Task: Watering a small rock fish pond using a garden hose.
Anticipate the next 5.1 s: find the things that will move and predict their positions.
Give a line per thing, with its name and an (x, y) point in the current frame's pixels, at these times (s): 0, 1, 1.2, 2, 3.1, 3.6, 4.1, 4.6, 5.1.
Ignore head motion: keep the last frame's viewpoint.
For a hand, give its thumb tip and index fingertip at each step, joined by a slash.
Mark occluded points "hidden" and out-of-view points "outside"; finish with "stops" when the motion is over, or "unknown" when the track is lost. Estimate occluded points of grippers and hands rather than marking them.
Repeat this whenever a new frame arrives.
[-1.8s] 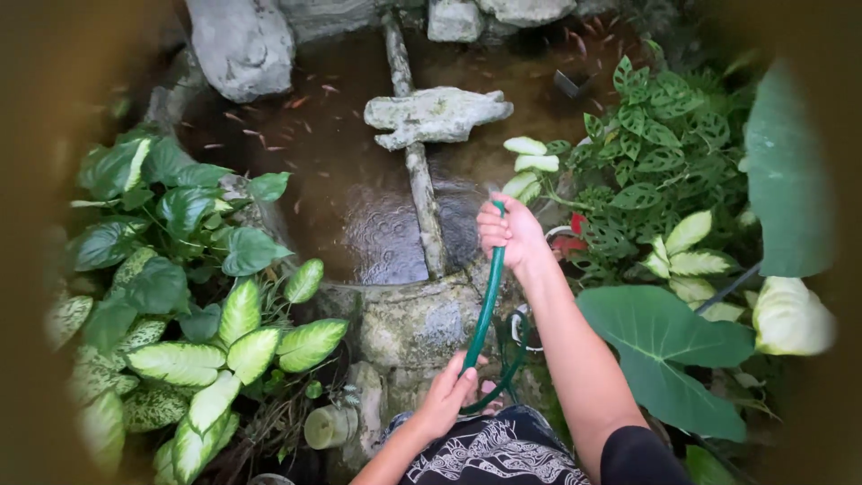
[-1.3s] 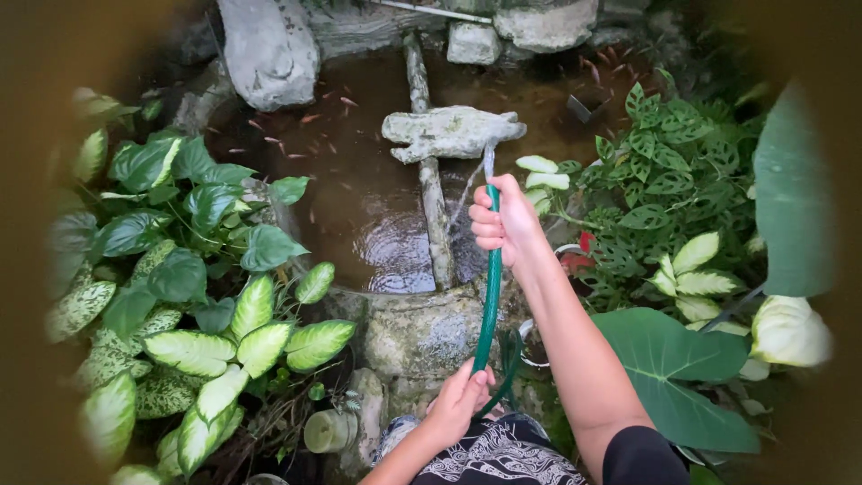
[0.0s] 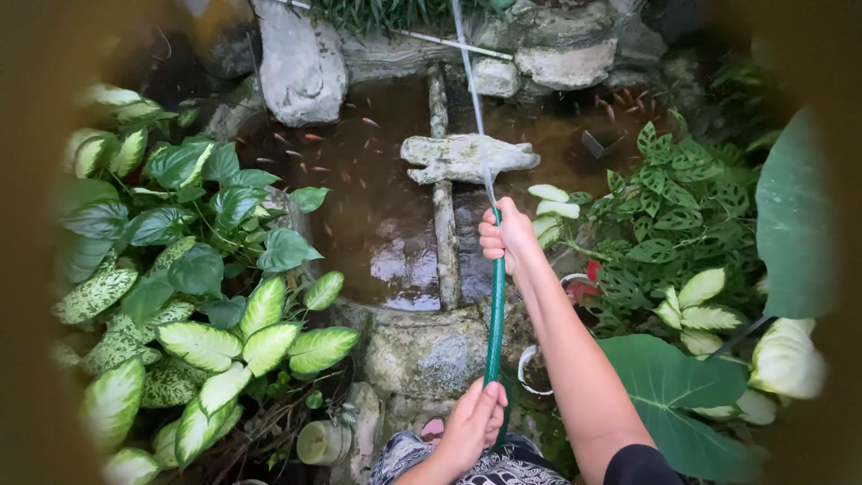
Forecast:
green garden hose: (497, 317) (503, 318) (502, 318) (505, 321) (504, 322) (506, 320) (495, 318) (492, 318) (474, 310)
left hand: (491, 386)/(500, 404) (491, 382)/(501, 402) (489, 382)/(499, 401) (491, 381)/(500, 402) (486, 379)/(495, 401) (485, 373)/(493, 396) (478, 368)/(485, 390) (473, 365)/(482, 385) (461, 361)/(471, 382)
right hand: (495, 203)/(494, 219) (512, 211)/(508, 224) (515, 214)/(513, 227) (516, 222)/(512, 236) (523, 232)/(517, 245) (531, 236)/(526, 246) (514, 237)/(506, 252) (518, 242)/(511, 253) (484, 229)/(480, 242)

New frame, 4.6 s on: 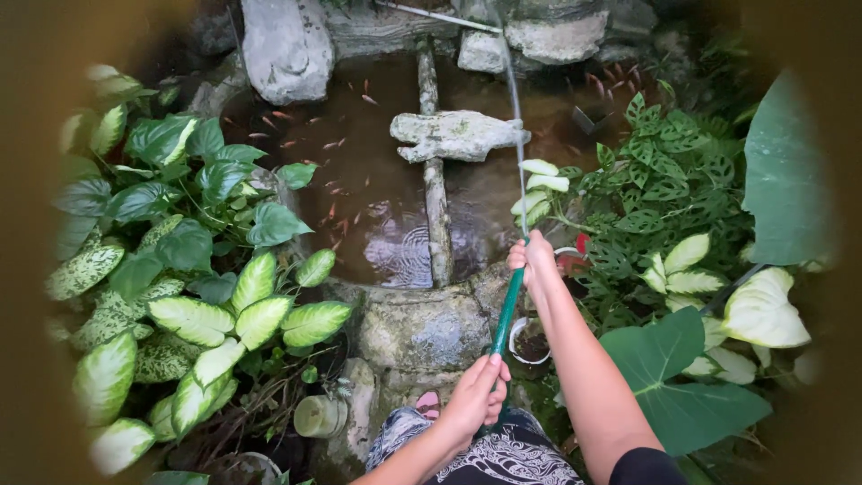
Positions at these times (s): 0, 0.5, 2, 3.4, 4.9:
green garden hose: (509, 309) (491, 301) (463, 297) stops
left hand: (495, 358)/(504, 379) (483, 354)/(494, 375) (461, 350)/(478, 367) (463, 363)/(480, 379) (455, 365)/(475, 382)
right hand: (531, 230)/(525, 241) (497, 217)/(493, 230) (466, 209)/(460, 226) (463, 193)/(457, 212) (467, 182)/(463, 200)

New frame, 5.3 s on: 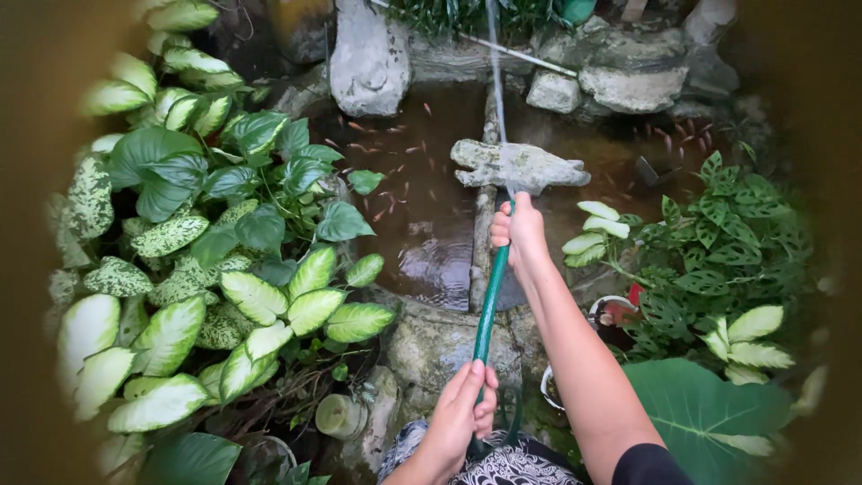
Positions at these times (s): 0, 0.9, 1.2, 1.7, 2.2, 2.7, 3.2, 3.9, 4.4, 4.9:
green garden hose: (490, 299) (485, 298) (486, 298) (485, 302) (484, 306) (494, 308) (500, 308) (512, 303) stops
left hand: (476, 366)/(492, 386) (476, 367)/(495, 386) (478, 366)/(496, 385) (481, 370)/(498, 389) (479, 367)/(496, 385) (484, 372)/(501, 392) (489, 371)/(505, 391) (498, 377)/(513, 397) stops
right hand: (517, 192)/(509, 210) (498, 183)/(493, 200) (499, 186)/(495, 205) (489, 196)/(485, 211) (494, 205)/(489, 221) (518, 203)/(510, 219) (523, 204)/(515, 221) (541, 177)/(532, 197) (544, 182)/(535, 201) (547, 185)/(539, 203)

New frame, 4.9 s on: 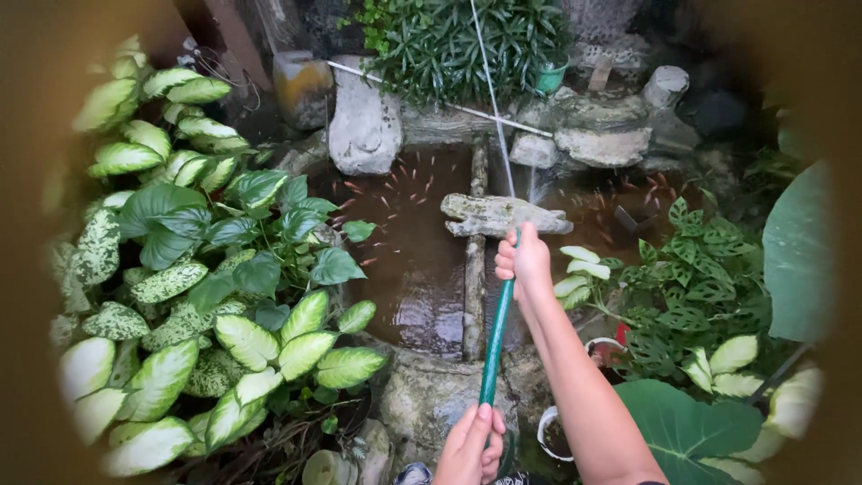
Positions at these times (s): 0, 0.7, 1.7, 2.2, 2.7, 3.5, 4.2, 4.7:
green garden hose: (496, 338) (501, 337) (501, 339) (505, 343) (503, 345) (518, 348) (530, 343) (531, 344)
left hand: (485, 409)/(498, 429) (484, 405)/(498, 426) (484, 408)/(498, 429) (488, 409)/(500, 431) (486, 409)/(500, 431) (496, 419)/(508, 441) (505, 410)/(516, 433) (506, 410)/(517, 433)
right hand: (521, 224)/(514, 240) (539, 225)/(530, 241) (539, 226)/(528, 245) (541, 240)/(532, 255) (534, 248)/(526, 263) (557, 235)/(549, 251) (583, 231)/(574, 247) (584, 238)/(575, 254)

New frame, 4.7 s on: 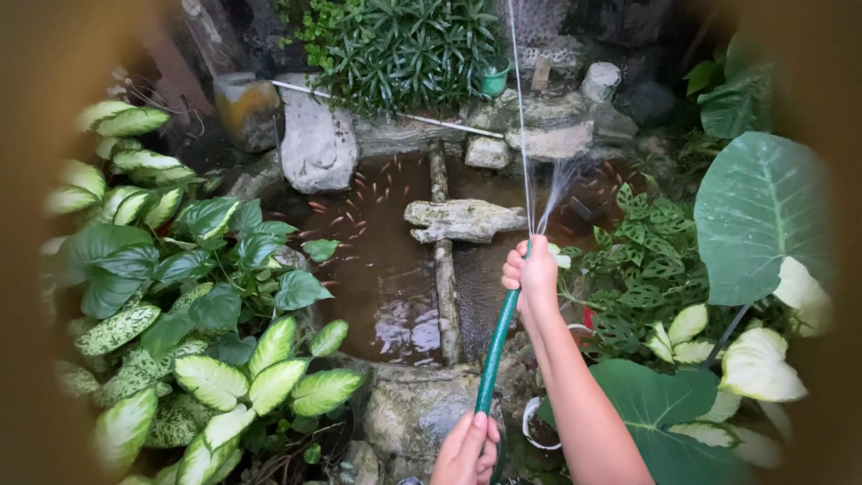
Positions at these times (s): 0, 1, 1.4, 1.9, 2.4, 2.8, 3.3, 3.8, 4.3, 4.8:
green garden hose: (496, 346) (480, 339) (453, 333) (439, 336) (432, 336) (424, 336) (418, 335) (410, 339) (401, 343) (398, 344)
left hand: (479, 416)/(492, 437) (469, 412)/(484, 432) (447, 410)/(465, 429) (439, 415)/(460, 432) (432, 414)/(452, 432) (427, 415)/(447, 432) (421, 414)/(443, 430) (416, 417)/(439, 432) (410, 421)/(434, 434) (409, 419)/(433, 433)
right hand: (533, 234)/(526, 251) (502, 217)/(495, 238) (470, 204)/(463, 225) (451, 201)/(446, 224) (440, 206)/(434, 228) (427, 203)/(424, 226) (420, 206)/(417, 227) (405, 212)/(405, 232) (388, 219)/(387, 238) (388, 216)/(387, 237)

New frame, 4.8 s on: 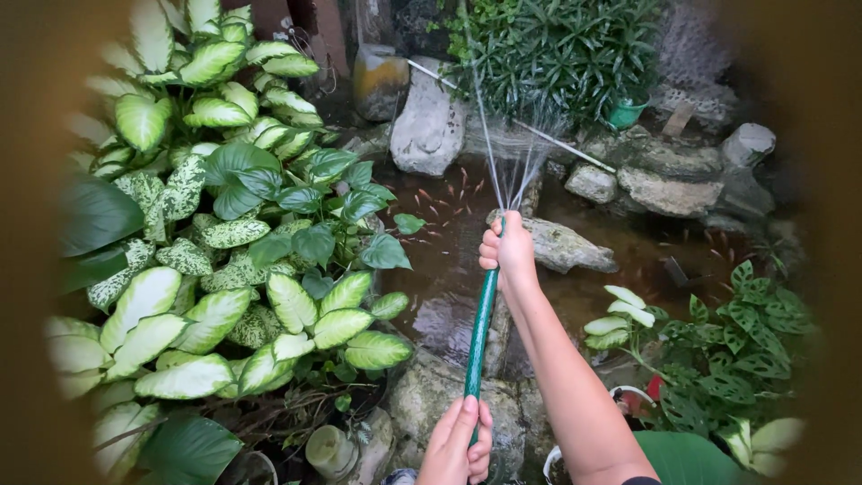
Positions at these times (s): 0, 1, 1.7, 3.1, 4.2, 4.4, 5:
right hand: (507, 211)/(500, 229) (496, 206)/(490, 223) (492, 209)/(486, 227) (512, 195)/(501, 216) (505, 194)/(495, 216) (501, 198)/(493, 219) (487, 205)/(481, 224)

